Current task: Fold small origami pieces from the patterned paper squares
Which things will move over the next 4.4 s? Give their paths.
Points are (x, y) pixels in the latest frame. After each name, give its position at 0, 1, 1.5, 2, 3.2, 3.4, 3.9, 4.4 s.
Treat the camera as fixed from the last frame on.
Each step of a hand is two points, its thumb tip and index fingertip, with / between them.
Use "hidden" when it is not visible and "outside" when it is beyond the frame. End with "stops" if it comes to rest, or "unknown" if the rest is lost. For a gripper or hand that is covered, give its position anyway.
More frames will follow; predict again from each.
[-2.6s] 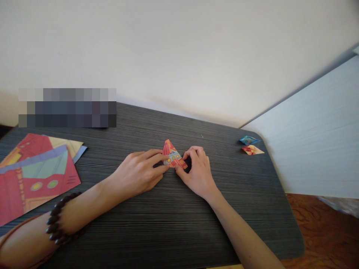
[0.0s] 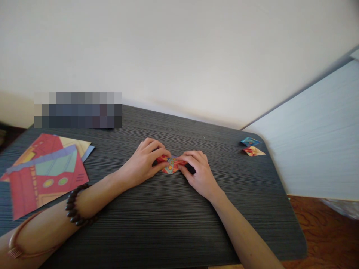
left hand: (168, 162)/(170, 157) (165, 160)/(166, 158) (164, 160)/(168, 157) (160, 162)/(167, 160) (161, 170)/(169, 164) stops
right hand: (179, 166)/(176, 160) (181, 163)/(178, 160) (180, 163)/(177, 160) (183, 165)/(176, 162) (175, 159)/(178, 159) (175, 159)/(177, 158) (185, 163)/(183, 160) (190, 162)/(186, 158)

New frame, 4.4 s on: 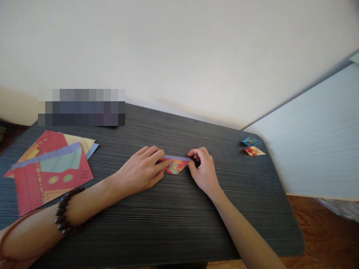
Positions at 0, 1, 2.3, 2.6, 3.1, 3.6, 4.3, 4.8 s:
red patterned origami paper piece: (174, 164) (175, 163) (174, 161) (173, 163) (176, 154) (174, 153) stops
left hand: (165, 169)/(172, 163) (166, 158)/(173, 156) (167, 159)/(171, 154) (168, 159)/(173, 151) (166, 156)/(172, 154) (165, 159)/(169, 157) (161, 157)/(167, 155) (163, 156)/(165, 155)
right hand: (192, 161)/(189, 157) (183, 159)/(185, 158) (185, 160)/(185, 153) (183, 163)/(184, 160) (189, 160)/(185, 161) (187, 160)/(183, 156) (181, 160)/(179, 155) (183, 156)/(181, 156)

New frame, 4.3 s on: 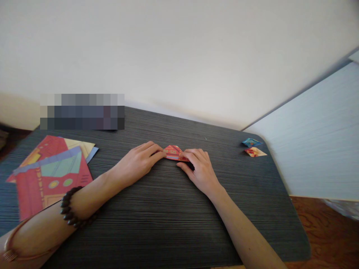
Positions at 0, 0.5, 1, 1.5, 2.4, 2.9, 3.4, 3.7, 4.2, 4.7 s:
left hand: (159, 159)/(166, 157) (161, 159)/(164, 157) (163, 158)/(160, 157) (167, 164)/(167, 155) (166, 156)/(166, 155) stops
right hand: (180, 163)/(178, 158) (182, 158)/(181, 158) (183, 160)/(183, 159) (183, 159)/(183, 159) (183, 157)/(181, 152) (184, 157)/(180, 152) (177, 160)/(182, 149) (182, 160)/(183, 149) (191, 161)/(184, 146) (197, 160)/(187, 146)

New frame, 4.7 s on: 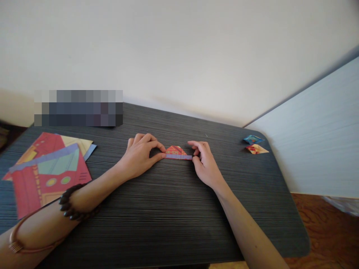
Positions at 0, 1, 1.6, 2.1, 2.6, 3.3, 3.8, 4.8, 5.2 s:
left hand: (165, 154)/(164, 152) (162, 157)/(166, 153) (154, 155)/(167, 152) (168, 159)/(173, 147) (167, 156)/(169, 143) (159, 154)/(165, 143) (154, 152)/(164, 143) (167, 161)/(169, 157) (164, 160)/(169, 160)
right hand: (197, 157)/(188, 143) (180, 158)/(181, 150) (181, 157)/(181, 150) (180, 158)/(178, 153) (182, 158)/(181, 157) (182, 159)/(181, 154) (183, 158)/(184, 151) (180, 161)/(179, 160) (180, 162)/(178, 163)

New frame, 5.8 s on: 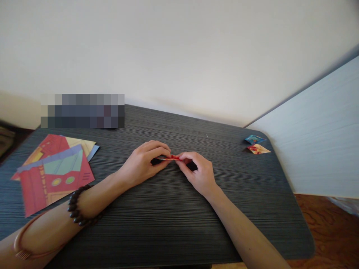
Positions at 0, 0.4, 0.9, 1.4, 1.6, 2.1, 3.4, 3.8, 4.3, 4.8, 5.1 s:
red patterned origami paper piece: (172, 158) (173, 157) (171, 156) (163, 157) (163, 159) (163, 160) (163, 162) (162, 162) (166, 157) (165, 158) (161, 162)

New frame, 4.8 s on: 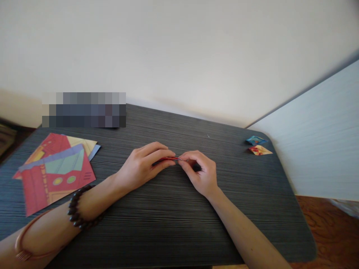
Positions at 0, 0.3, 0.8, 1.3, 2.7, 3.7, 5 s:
red patterned origami paper piece: (166, 158) (162, 162) (158, 168) (154, 171) (160, 167) (181, 155) (181, 158)
left hand: (170, 162)/(175, 156) (171, 164)/(175, 161) (172, 164)/(172, 168) (172, 164)/(169, 172) (170, 168)/(171, 171) (168, 156)/(163, 150) (167, 157)/(170, 154)
right hand: (181, 162)/(180, 161) (181, 164)/(180, 163) (177, 169)/(174, 167) (176, 171)/(173, 168) (178, 173)/(176, 177) (187, 158)/(186, 156) (182, 163)/(180, 160)

